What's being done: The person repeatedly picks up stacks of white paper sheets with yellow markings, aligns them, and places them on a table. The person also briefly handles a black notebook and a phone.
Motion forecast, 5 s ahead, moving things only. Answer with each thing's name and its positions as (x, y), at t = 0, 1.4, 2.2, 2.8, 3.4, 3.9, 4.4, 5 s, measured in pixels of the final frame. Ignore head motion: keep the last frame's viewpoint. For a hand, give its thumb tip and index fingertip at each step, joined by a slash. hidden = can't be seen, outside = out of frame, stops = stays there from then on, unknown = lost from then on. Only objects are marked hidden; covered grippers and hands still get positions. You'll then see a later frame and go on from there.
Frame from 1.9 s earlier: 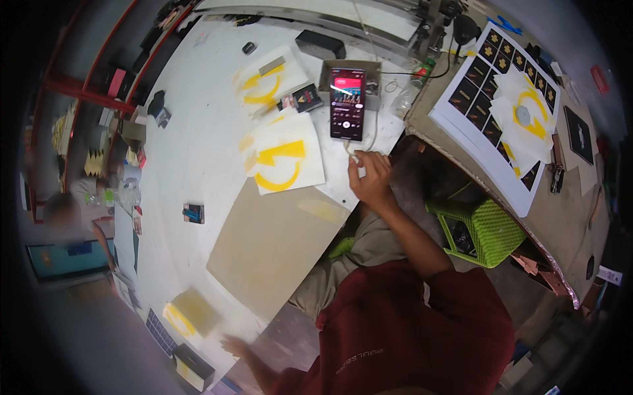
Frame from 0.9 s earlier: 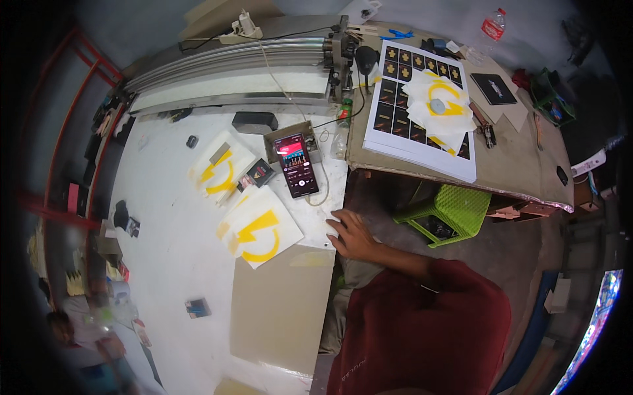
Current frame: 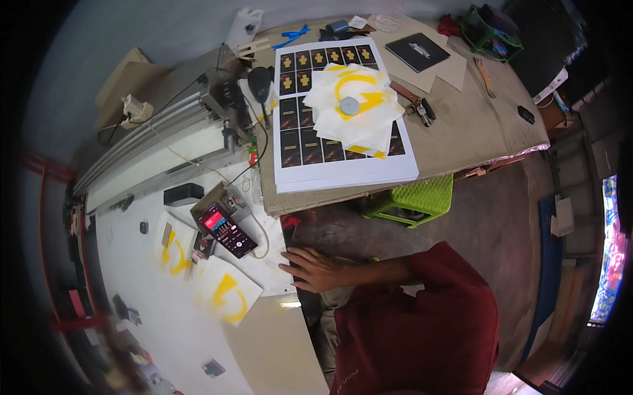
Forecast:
black spiral notebook: (417, 51) (415, 46) hidden hidden hidden hidden outside outside
left hand: (291, 386)/(283, 394) (291, 382)/(290, 390) outside outside outside outside outside outside
right hand: (294, 285)/(279, 266) (421, 48)/(410, 55) (319, 79)/(320, 75) (327, 72)/(326, 67) (338, 63)/(338, 57) (380, 17)/(380, 10) (291, 29)/(280, 4) outside

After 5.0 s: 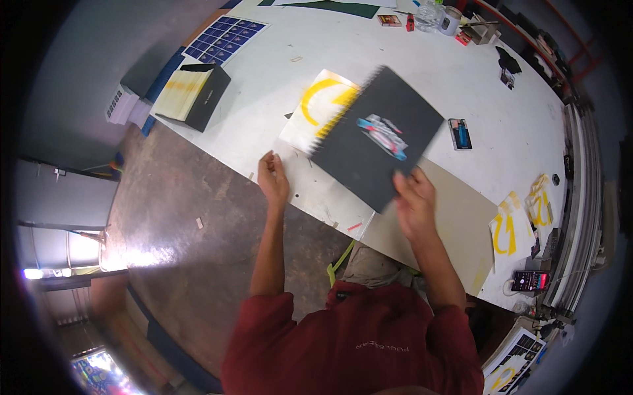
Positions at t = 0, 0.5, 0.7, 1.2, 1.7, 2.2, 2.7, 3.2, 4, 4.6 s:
black spiral notebook: (379, 137) (317, 110) (319, 115) (318, 115) (322, 117) stops
left hand: (277, 156)/(272, 153) (278, 156)/(274, 154) (279, 156)/(276, 154) (279, 156)/(275, 153) (339, 103)/(335, 79) (346, 113)/(348, 90) (346, 115)/(348, 92) (348, 116)/(349, 92) (353, 119)/(352, 94) (358, 107)/(352, 81)
right hand: (397, 172)/(400, 168) (331, 130)/(332, 135) (331, 134)/(335, 138) (328, 133)/(347, 138) (388, 201)/(399, 196) (405, 221)/(415, 215) (403, 225)/(415, 215) (403, 227)/(414, 218) (405, 228)/(415, 219) (406, 217)/(412, 212)

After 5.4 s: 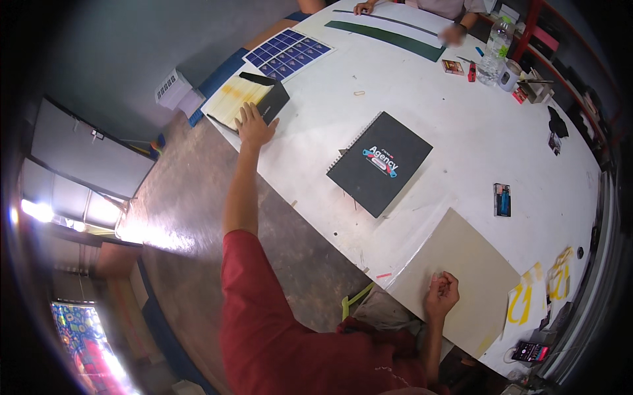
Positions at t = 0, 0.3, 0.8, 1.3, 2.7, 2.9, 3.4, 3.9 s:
left hand: (274, 119)/(251, 103) (225, 124)/(215, 129) (232, 127)/(236, 131) (232, 129)/(236, 131) (304, 266)/(292, 262) (361, 296)/(354, 293) (394, 287)/(375, 276) (373, 265)/(369, 265)
right hand: (435, 277)/(442, 274) (435, 277)/(442, 273) (437, 276)/(444, 274) (436, 276)/(444, 273) (434, 274)/(441, 271) (435, 272)/(443, 269) (441, 320)/(450, 315) (433, 352)/(449, 356)

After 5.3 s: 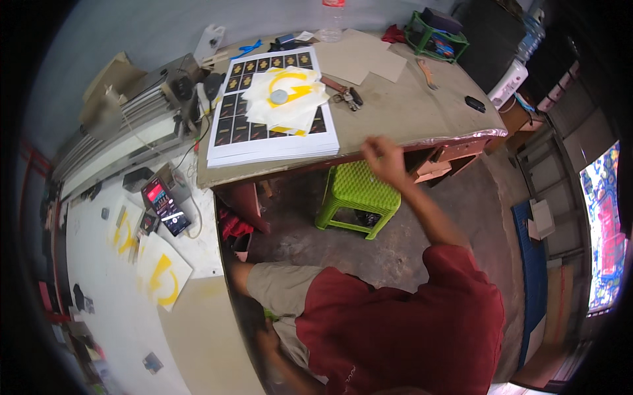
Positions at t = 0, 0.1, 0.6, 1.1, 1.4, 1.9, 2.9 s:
small black plastic case: (475, 104) (475, 104) (475, 103) (471, 102) (465, 101) (285, 175) (119, 377)
left hand: (269, 318)/(261, 324) (263, 313)/(261, 319) (258, 305)/(256, 310) (253, 305)/(250, 310) (253, 302)/(251, 304) (261, 310)/(261, 307) (180, 366)/(154, 378)
right hand: (363, 148)/(367, 142) (411, 120)/(417, 114) (469, 113)/(478, 105) (473, 112)/(468, 98) (467, 108)/(462, 95) (329, 172)/(312, 141) (178, 344)/(146, 321)

